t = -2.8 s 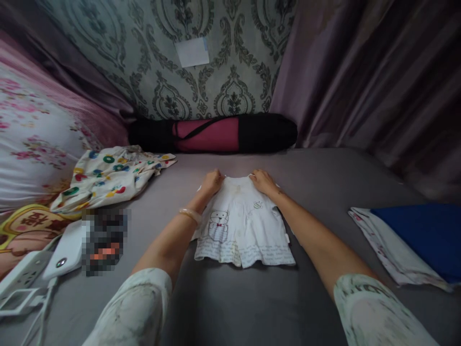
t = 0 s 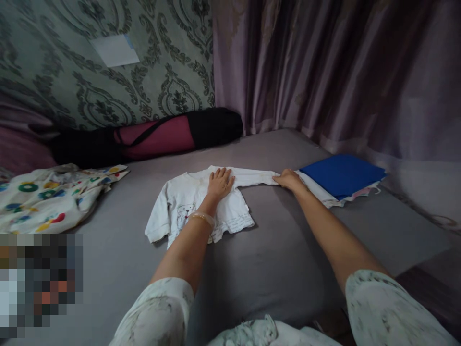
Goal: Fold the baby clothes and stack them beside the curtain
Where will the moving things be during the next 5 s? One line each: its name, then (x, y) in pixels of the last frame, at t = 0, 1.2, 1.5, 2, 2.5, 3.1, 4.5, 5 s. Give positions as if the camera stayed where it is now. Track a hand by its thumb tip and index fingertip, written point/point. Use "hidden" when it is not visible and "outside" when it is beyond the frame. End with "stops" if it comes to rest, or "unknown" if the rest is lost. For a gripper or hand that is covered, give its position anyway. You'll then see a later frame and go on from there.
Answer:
white baby cardigan with bear pocket: (204, 200) (203, 200) (204, 200) (213, 200) (208, 204) (209, 202) (214, 199) (215, 199)
left hand: (233, 178)/(231, 171) (233, 179)/(230, 170) (236, 179)/(230, 170) (216, 195)/(214, 184) (173, 225)/(167, 211) (161, 237)/(165, 232) (109, 216)/(107, 225) unknown
right hand: (273, 178)/(278, 179) (232, 179)/(237, 171) (252, 181)/(257, 172) (231, 179)/(231, 170) (206, 177)/(211, 168) (174, 188)/(178, 178) stops

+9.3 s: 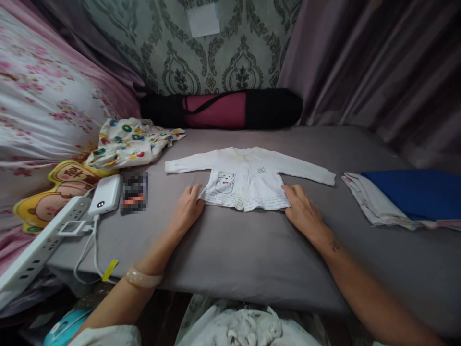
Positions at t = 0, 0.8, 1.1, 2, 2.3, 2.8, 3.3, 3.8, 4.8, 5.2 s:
left hand: (200, 199)/(205, 189) (239, 202)/(241, 203) (250, 207)/(243, 197) (243, 210)/(238, 207) (242, 211)/(240, 208) (244, 211)/(242, 209) (246, 210)/(245, 213) (244, 207)/(249, 196) (212, 184)/(211, 185) (207, 191)/(205, 194)
right hand: (292, 203)/(281, 189) (265, 182)/(259, 175) (252, 181)/(253, 170) (252, 205)/(247, 203) (253, 189)/(258, 198) (251, 191)/(257, 199) (250, 193)/(252, 201) (252, 189)/(247, 183) (239, 162)/(240, 151) (217, 168)/(221, 160)

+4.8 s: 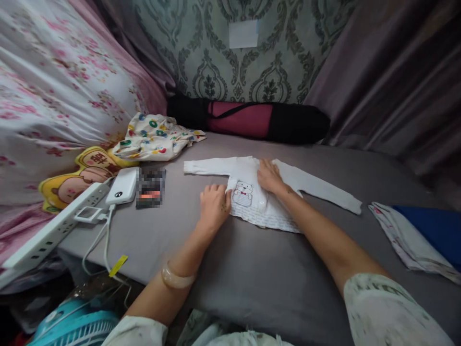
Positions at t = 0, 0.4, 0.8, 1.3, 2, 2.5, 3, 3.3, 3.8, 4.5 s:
left hand: (231, 192)/(229, 193) (223, 198)/(220, 201) (220, 201)/(216, 213) (213, 198)/(209, 209) (211, 184)/(210, 191) (224, 188)/(225, 188) (231, 194)/(235, 190) (238, 199)/(242, 193) (243, 211)/(247, 199) (244, 211)/(248, 199)
right hand: (258, 173)/(260, 162) (235, 176)/(239, 167) (235, 176)/(240, 172) (214, 195)/(225, 182) (235, 184)/(239, 175) (219, 220)/(212, 212) (227, 234)/(220, 217) (265, 197)/(255, 193) (270, 217)/(267, 200) (329, 189)/(322, 191)

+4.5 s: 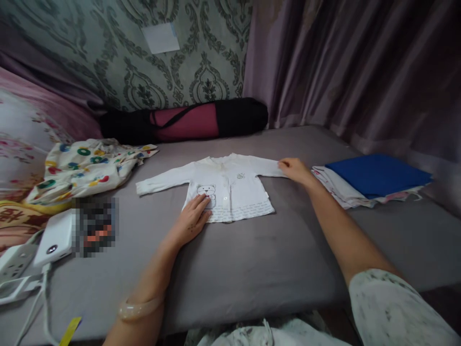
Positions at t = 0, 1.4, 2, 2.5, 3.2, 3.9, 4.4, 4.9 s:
left hand: (210, 212)/(212, 199) (252, 170)/(251, 162) (258, 174)/(253, 158) unknown
right hand: (278, 167)/(274, 170) (296, 140)/(297, 140) (270, 130)/(272, 132) (259, 134)/(258, 135) (245, 139)/(238, 146) (236, 166)/(238, 159) (237, 165)/(242, 159) (238, 166)/(246, 158)

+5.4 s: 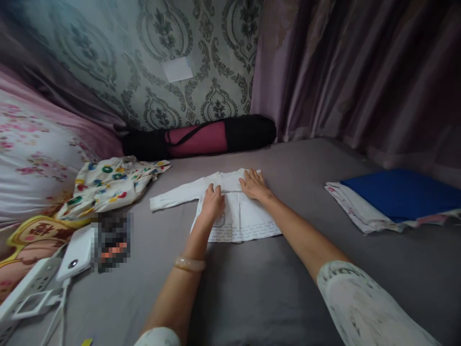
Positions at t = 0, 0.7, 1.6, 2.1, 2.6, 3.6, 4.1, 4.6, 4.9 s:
left hand: (221, 197)/(221, 189) (218, 207)/(224, 204) (214, 206)/(220, 204) (212, 204)/(217, 202) (212, 204)/(217, 201) (207, 202)/(212, 199) (214, 202)/(214, 192) (219, 199)/(215, 190) (223, 200)/(216, 191)
right hand: (241, 180)/(247, 172) (217, 191)/(218, 182) (218, 185)/(218, 184) (213, 192)/(216, 182) (222, 184)/(226, 176) (211, 182)/(215, 173) (206, 181)/(210, 175) (146, 213)/(152, 204) (159, 205)/(159, 197)

